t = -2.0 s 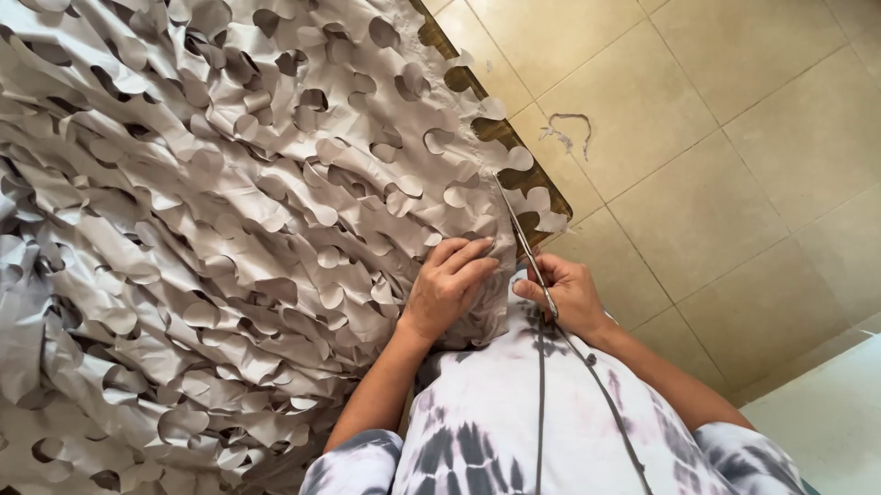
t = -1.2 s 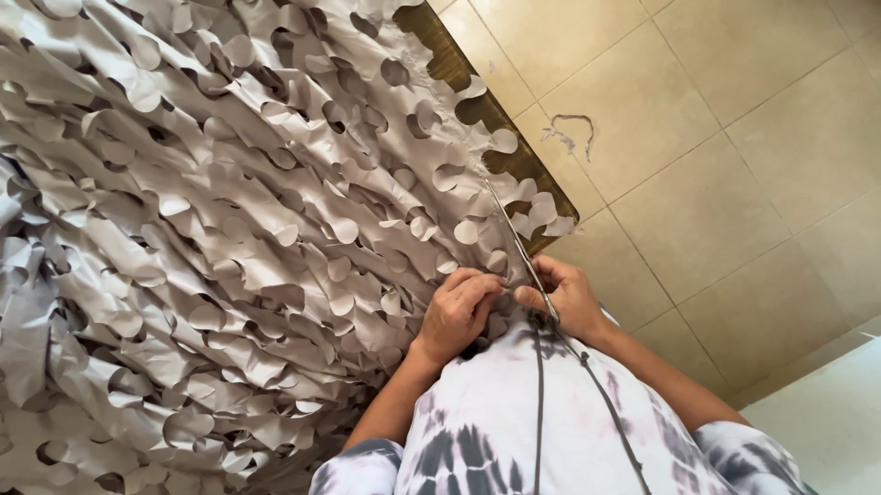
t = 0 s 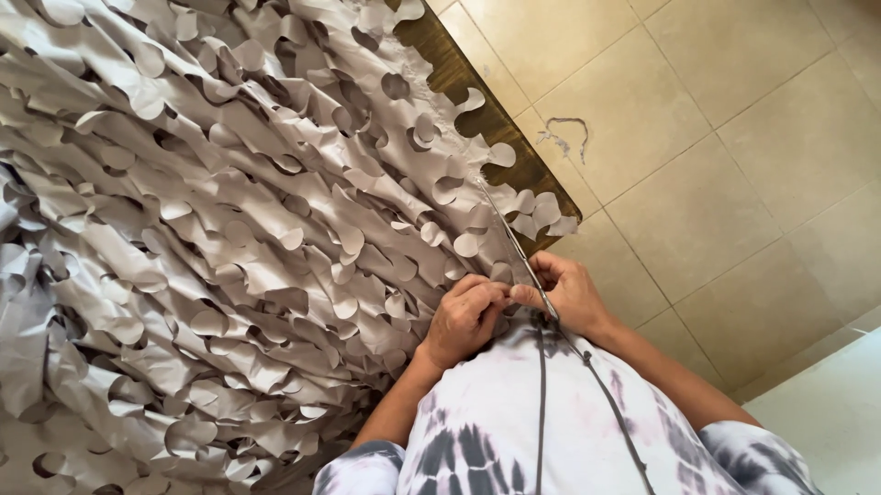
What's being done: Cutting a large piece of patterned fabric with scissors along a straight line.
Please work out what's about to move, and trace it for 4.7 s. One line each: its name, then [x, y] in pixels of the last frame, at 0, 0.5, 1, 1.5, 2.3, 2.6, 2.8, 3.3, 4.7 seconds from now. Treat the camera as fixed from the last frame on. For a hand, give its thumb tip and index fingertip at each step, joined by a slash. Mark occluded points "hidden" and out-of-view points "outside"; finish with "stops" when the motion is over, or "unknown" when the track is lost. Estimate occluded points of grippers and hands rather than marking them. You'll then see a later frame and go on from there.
gray leaf-cut fabric: [248, 247] [245, 246] [242, 238] [240, 236] [232, 231] [223, 220] [223, 224] [238, 252] [195, 197]
metal scissors: [523, 256] [518, 249] [511, 243] [505, 229] [497, 215] [495, 210] [500, 211] [529, 246] [525, 261]
left hand: [508, 297]/[503, 306] [503, 295]/[501, 307] [506, 298]/[498, 311] [505, 300]/[497, 312] [500, 300]/[495, 316] [489, 273]/[491, 262] [471, 182]/[456, 152] [499, 299]/[474, 264] outside
right hand: [508, 291]/[526, 285] [505, 285]/[518, 286] [495, 267]/[515, 271] [491, 264]/[512, 274] [482, 237]/[507, 248] [484, 245]/[503, 249] [487, 244]/[509, 252] [518, 287]/[536, 287] [519, 305]/[541, 303]

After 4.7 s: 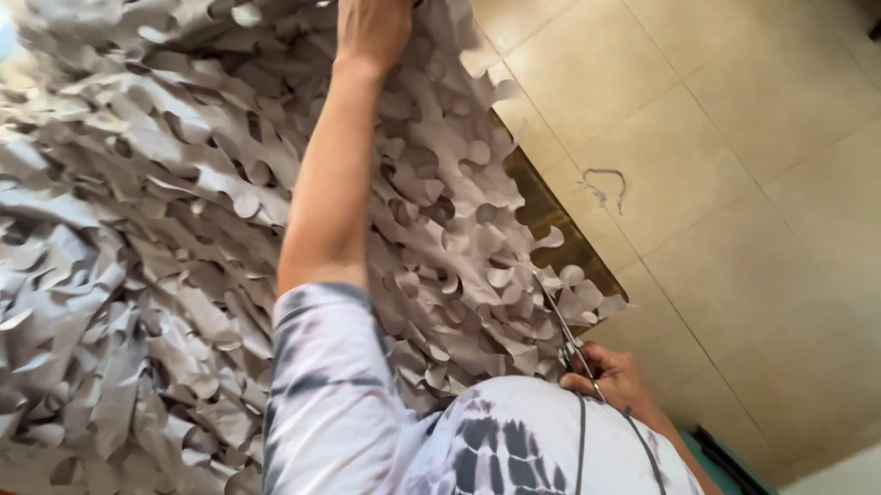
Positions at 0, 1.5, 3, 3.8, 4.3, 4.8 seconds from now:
gray leaf-cut fabric: [262, 254] [310, 294] [308, 294] [301, 292] [298, 290] [300, 284]
metal scissors: [567, 334] [559, 324] [555, 325] [546, 310] stops
left hand: [394, 11]/[394, 3] [509, 382]/[509, 311] [519, 335]/[512, 329] [525, 350]/[520, 335] [533, 364]/[520, 315] [526, 352]/[525, 321]
right hand: [561, 379]/[583, 378] [549, 355]/[555, 357] [541, 358]/[554, 362] [531, 342]/[544, 349] stops

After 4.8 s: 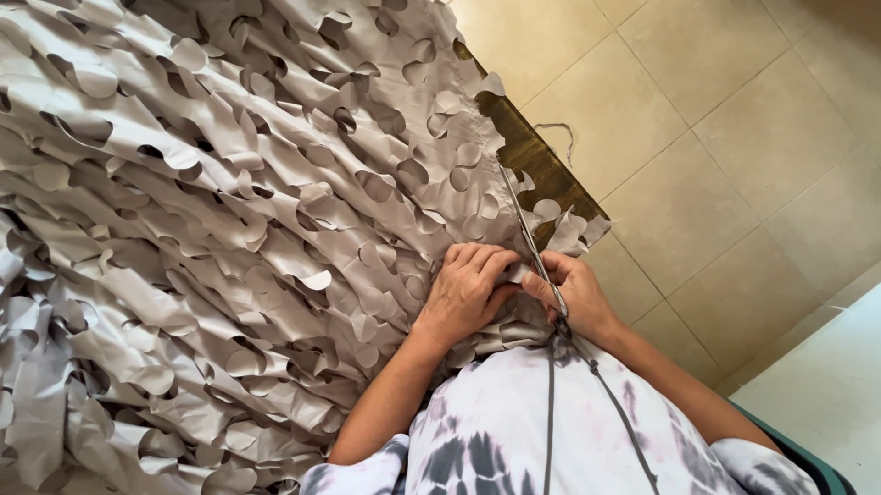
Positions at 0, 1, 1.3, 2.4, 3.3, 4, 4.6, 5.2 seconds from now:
gray leaf-cut fabric: [264, 245] [245, 166] [242, 162] [238, 160] stops
metal scissors: [531, 243] [527, 236] [526, 236] [515, 214] [506, 192] [502, 184] [495, 176] [488, 161]
left hand: [519, 289]/[515, 257] [514, 278]/[515, 281] stops
right hand: [519, 275]/[531, 286] [511, 265]/[531, 269] [514, 270]/[533, 276] [495, 240]/[516, 248] [485, 224]/[518, 226] [482, 224]/[518, 223] [476, 216]/[516, 215] [464, 206]/[507, 206]

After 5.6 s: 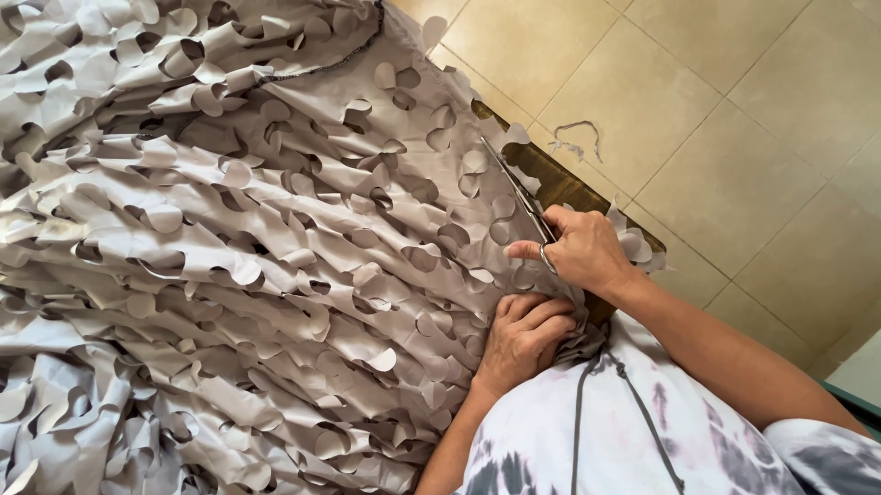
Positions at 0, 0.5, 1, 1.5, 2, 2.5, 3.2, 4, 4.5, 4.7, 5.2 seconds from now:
gray leaf-cut fabric: [289, 256] [287, 258] [271, 279] [268, 286] [266, 286] [263, 286] [263, 287] [263, 287] [285, 295] [301, 305] [355, 317]
metal scissors: [527, 205] [527, 203] [522, 187] [519, 182] [517, 177] [516, 177] [515, 170] [508, 164] [655, 188] [671, 241] [709, 251]
left hand: [568, 328]/[571, 328] [569, 330]/[571, 328] [571, 333]/[574, 328] [569, 333]/[571, 328] [570, 332]/[571, 328] [570, 331]/[571, 328] [569, 331]/[570, 328] [569, 333]/[570, 329] [534, 323]/[532, 321] [519, 323]/[517, 323] [597, 354]/[565, 333]
right hand: [513, 248]/[552, 241] [513, 241]/[547, 239] [513, 223]/[539, 226] [508, 210]/[534, 223] [506, 208]/[530, 219] [504, 193]/[527, 217] [506, 193]/[530, 213] [492, 185]/[521, 203] [629, 230]/[648, 224] [647, 286]/[656, 282] [689, 291]/[705, 277]

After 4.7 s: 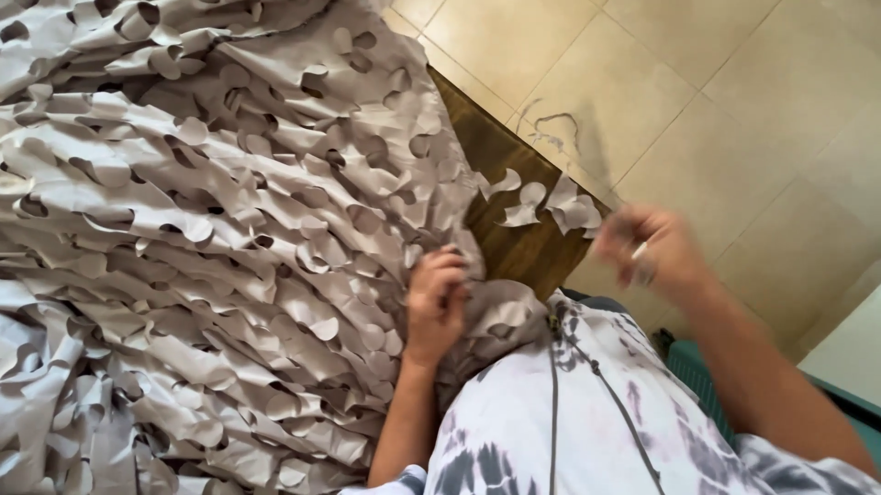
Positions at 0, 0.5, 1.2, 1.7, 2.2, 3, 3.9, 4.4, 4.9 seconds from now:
gray leaf-cut fabric: [234, 245] [281, 248] [406, 276] [406, 276] [406, 276] [227, 297] [159, 301] [148, 266] [149, 275]
metal scissors: [614, 199] [660, 217] [765, 205] [754, 219] [779, 207] [534, 212] [581, 251] [469, 211] [437, 185]
bunch of gray fabric scraps: [570, 208] [570, 208] [618, 222] [611, 185] [611, 185] hidden hidden hidden hidden
left hand: [466, 279]/[466, 280] [539, 306]/[510, 288] [707, 247]/[687, 194] [761, 174]/[737, 196] [385, 288]/[375, 273] [232, 217]/[250, 211] [449, 230]/[408, 137] [407, 213]/[415, 192] [413, 211]/[418, 192]
right hand: [592, 244]/[602, 241] [640, 255]/[657, 243] [761, 261]/[744, 233] [837, 232]/[785, 264] [794, 250]/[779, 248] [520, 260]/[534, 238] [585, 296]/[575, 270] [473, 239]/[484, 243] [436, 217]/[453, 221]

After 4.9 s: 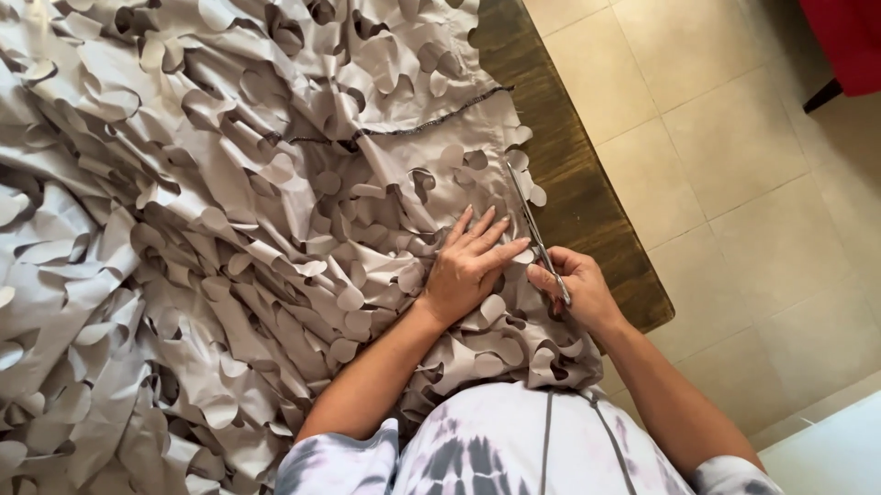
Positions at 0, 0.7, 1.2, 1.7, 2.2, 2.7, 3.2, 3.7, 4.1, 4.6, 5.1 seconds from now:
gray leaf-cut fabric: [268, 227] [268, 227] [270, 229] [270, 228] [266, 229] [260, 229] [259, 228] [257, 228] [257, 227] [253, 226] [249, 228]
metal scissors: [538, 239] [543, 237] [540, 236] [538, 231] [535, 224] [526, 206] [528, 206] [527, 208] [524, 205] [521, 197] [516, 186]
left hand: [514, 257]/[528, 242] [511, 258]/[523, 245] [513, 258]/[523, 245] [512, 259]/[519, 250] [513, 259]/[519, 250] [510, 259]/[516, 250] stops
right hand: [526, 268]/[538, 277] [537, 262]/[537, 272] [529, 266]/[537, 275] [530, 257]/[536, 270] [522, 253]/[535, 262] [515, 237]/[529, 248] [516, 235]/[530, 243] [511, 236]/[526, 247] [510, 233]/[524, 243] [505, 222]/[518, 239] [502, 211]/[518, 210]

